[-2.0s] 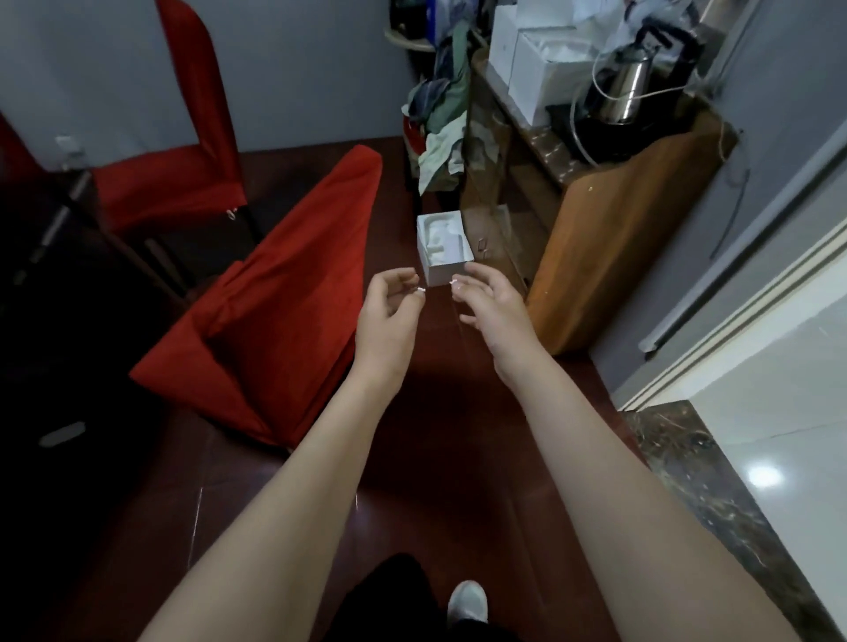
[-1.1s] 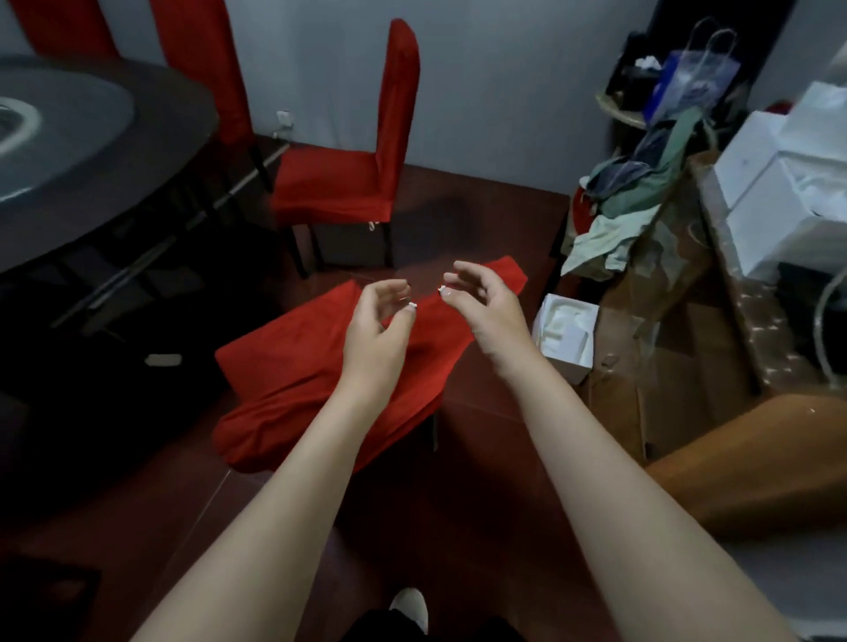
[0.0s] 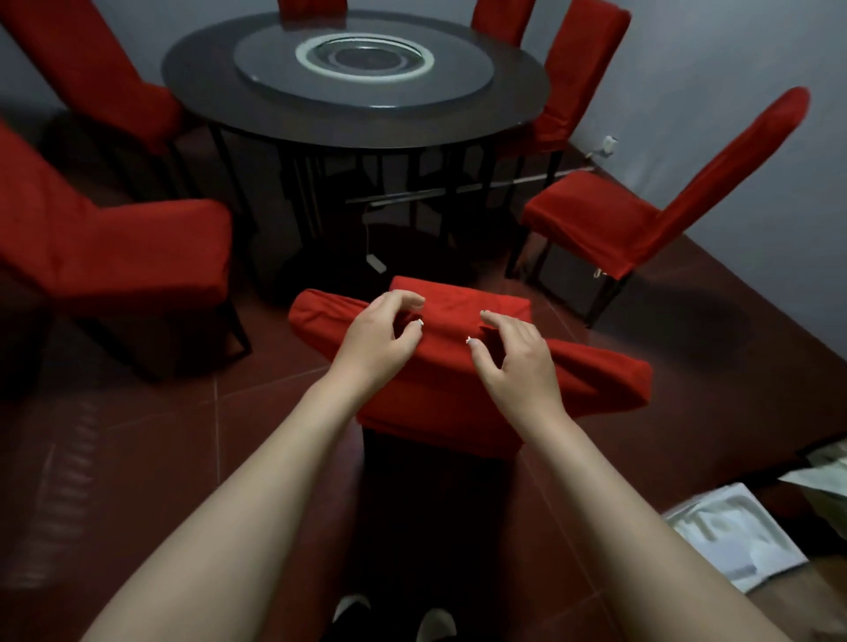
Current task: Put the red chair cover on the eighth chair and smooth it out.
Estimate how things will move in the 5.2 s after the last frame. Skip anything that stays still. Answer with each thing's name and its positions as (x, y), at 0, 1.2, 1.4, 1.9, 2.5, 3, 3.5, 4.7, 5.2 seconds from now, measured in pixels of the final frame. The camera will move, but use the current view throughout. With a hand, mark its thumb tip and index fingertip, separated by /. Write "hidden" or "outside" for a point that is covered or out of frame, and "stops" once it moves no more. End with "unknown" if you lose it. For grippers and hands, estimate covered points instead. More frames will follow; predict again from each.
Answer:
red-covered dining chair: (447, 364) (467, 354) (481, 351) (515, 337) (501, 310) (495, 278) (495, 252) (486, 194) (487, 178)
left hand: (417, 323)/(424, 304) (451, 345)/(446, 299) (478, 343)/(469, 298) (547, 330)/(524, 286) (521, 296)/(499, 265) (500, 254)/(484, 227) (507, 221)/(489, 195) (493, 158)/(474, 141) (495, 143)/(475, 132)
right hand: (470, 340)/(480, 313) (484, 357)/(507, 311) (509, 353)/(525, 308) (572, 333)/(575, 287) (552, 292)/(558, 252) (532, 250)/(541, 215) (535, 218)/(542, 188) (516, 158)/(523, 134) (515, 142)/(521, 122)

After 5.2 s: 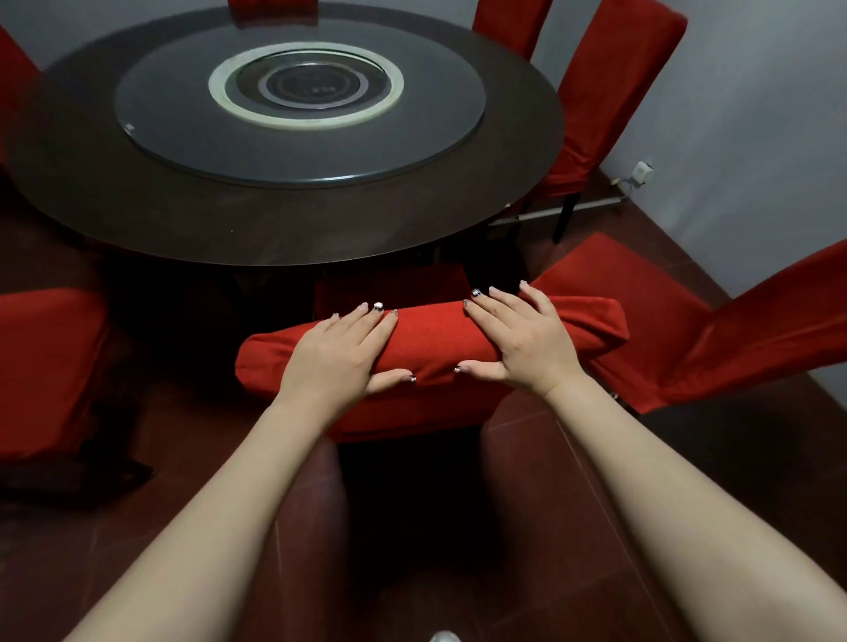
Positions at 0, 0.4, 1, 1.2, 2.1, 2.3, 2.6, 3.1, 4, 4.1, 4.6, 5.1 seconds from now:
red-covered dining chair: (426, 355) (423, 341) (428, 345) (533, 336) stops
left hand: (410, 369)/(383, 321) (408, 342)/(382, 300) (412, 346)/(397, 291) (429, 346)/(416, 290) outside outside outside outside outside outside outside outside
right hand: (456, 354)/(473, 300) (450, 332)/(467, 283) (463, 344)/(484, 285) (496, 345)/(518, 295) outside outside outside outside outside outside outside outside

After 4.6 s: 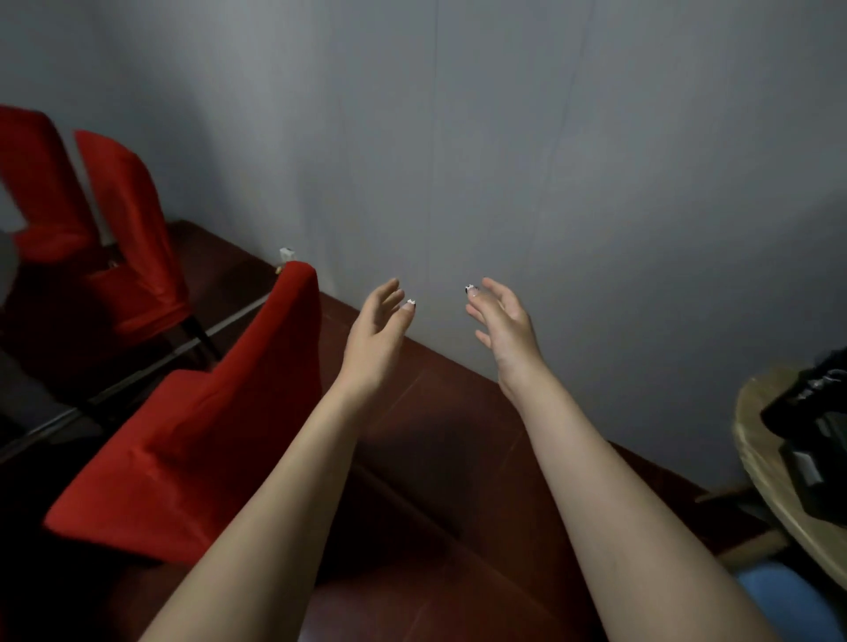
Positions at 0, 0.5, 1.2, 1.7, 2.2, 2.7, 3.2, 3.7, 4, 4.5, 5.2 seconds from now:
red-covered dining chair: (218, 424) (218, 424) (218, 424) (218, 424) (229, 431) (233, 422) (229, 421) (210, 416) (197, 414) (176, 414) (150, 403)
left hand: (410, 302)/(400, 276) (348, 267)/(330, 247) (244, 272)/(218, 266) (241, 322)/(210, 323) (248, 357)/(190, 350) (250, 363)/(192, 365) (243, 361)/(189, 373) (224, 336)/(176, 356) (210, 320)/(165, 348) (175, 337)/(126, 350) (128, 322)/(83, 338)
right hand: (466, 290)/(477, 279) (398, 258)/(403, 250) (274, 257)/(270, 248) (266, 298)/(248, 285) (275, 340)/(232, 314) (263, 345)/(230, 325) (256, 346)/(226, 325) (239, 324)/(207, 309) (225, 317)/(193, 304) (189, 321)/(159, 307) (142, 308)/(117, 298)

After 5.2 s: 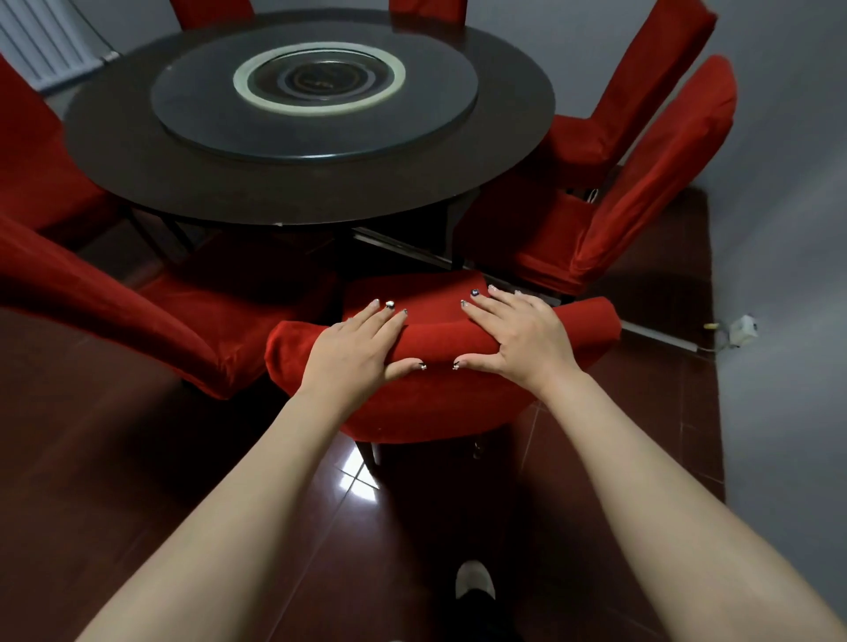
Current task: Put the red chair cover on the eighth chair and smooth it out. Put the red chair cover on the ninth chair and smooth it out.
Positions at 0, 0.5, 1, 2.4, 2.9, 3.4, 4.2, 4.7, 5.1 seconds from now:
red-covered dining chair: (437, 360) (448, 313) (449, 298) (592, 210) stops
left hand: (420, 360)/(394, 323) (455, 286)/(423, 264) (460, 255)/(429, 237) (562, 200)/(556, 186) (793, 221)/(779, 205) outside outside outside outside
right hand: (453, 355)/(469, 307) (479, 284)/(483, 249) (480, 249)/(484, 221) (614, 208)/(625, 197) outside outside outside outside outside

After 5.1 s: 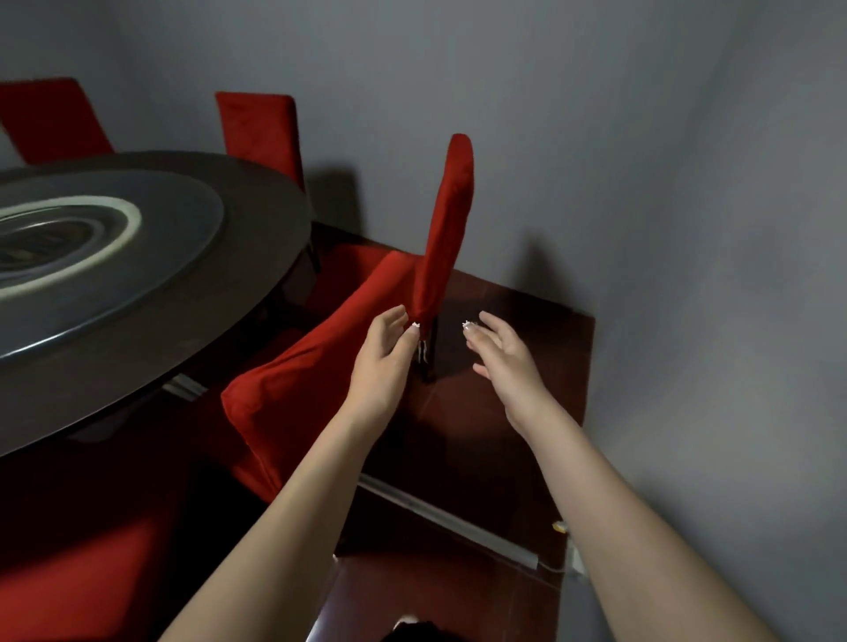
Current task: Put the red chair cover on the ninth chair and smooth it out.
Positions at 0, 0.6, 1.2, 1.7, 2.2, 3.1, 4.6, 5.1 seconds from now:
red-covered dining chair: (311, 384) (311, 384) (329, 379) (330, 379) (338, 376) (373, 345) (348, 306) (353, 295)
left hand: (415, 324)/(407, 302) (364, 251)/(356, 243) (323, 330)/(296, 322) (338, 339)/(316, 332) (339, 351)/(307, 335) (390, 328)/(357, 313) (350, 316)/(320, 297) (355, 302)/(316, 294)
right hand: (464, 327)/(476, 311) (394, 258)/(401, 238) (348, 318)/(327, 292) (353, 325)/(338, 312) (360, 330)/(355, 311) (395, 300)/(377, 288) (360, 278)/(347, 270) (363, 274)/(343, 265)

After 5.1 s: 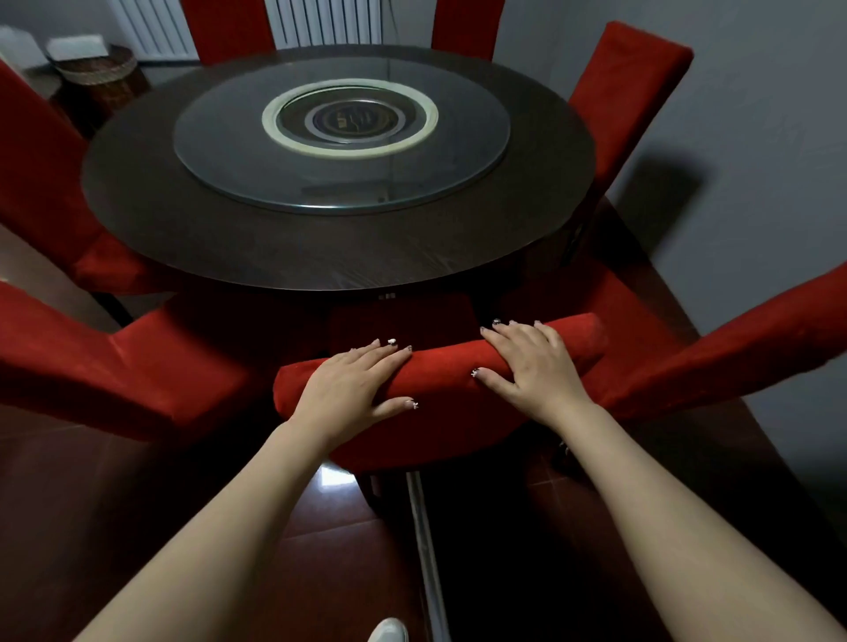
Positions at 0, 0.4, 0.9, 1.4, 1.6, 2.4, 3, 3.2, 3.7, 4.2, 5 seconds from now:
red-covered dining chair: (439, 384) (432, 390) (425, 405) stops
left hand: (418, 401)/(408, 344) (405, 358)/(401, 334) (469, 346)/(465, 316) (664, 395)/(665, 370) (750, 416)/(749, 396) outside outside outside outside outside outside
right hand: (477, 367)/(484, 327) (478, 368)/(491, 326) (550, 362)/(562, 338) (746, 450)/(755, 433) (828, 481)/(837, 471) outside outside outside outside outside outside

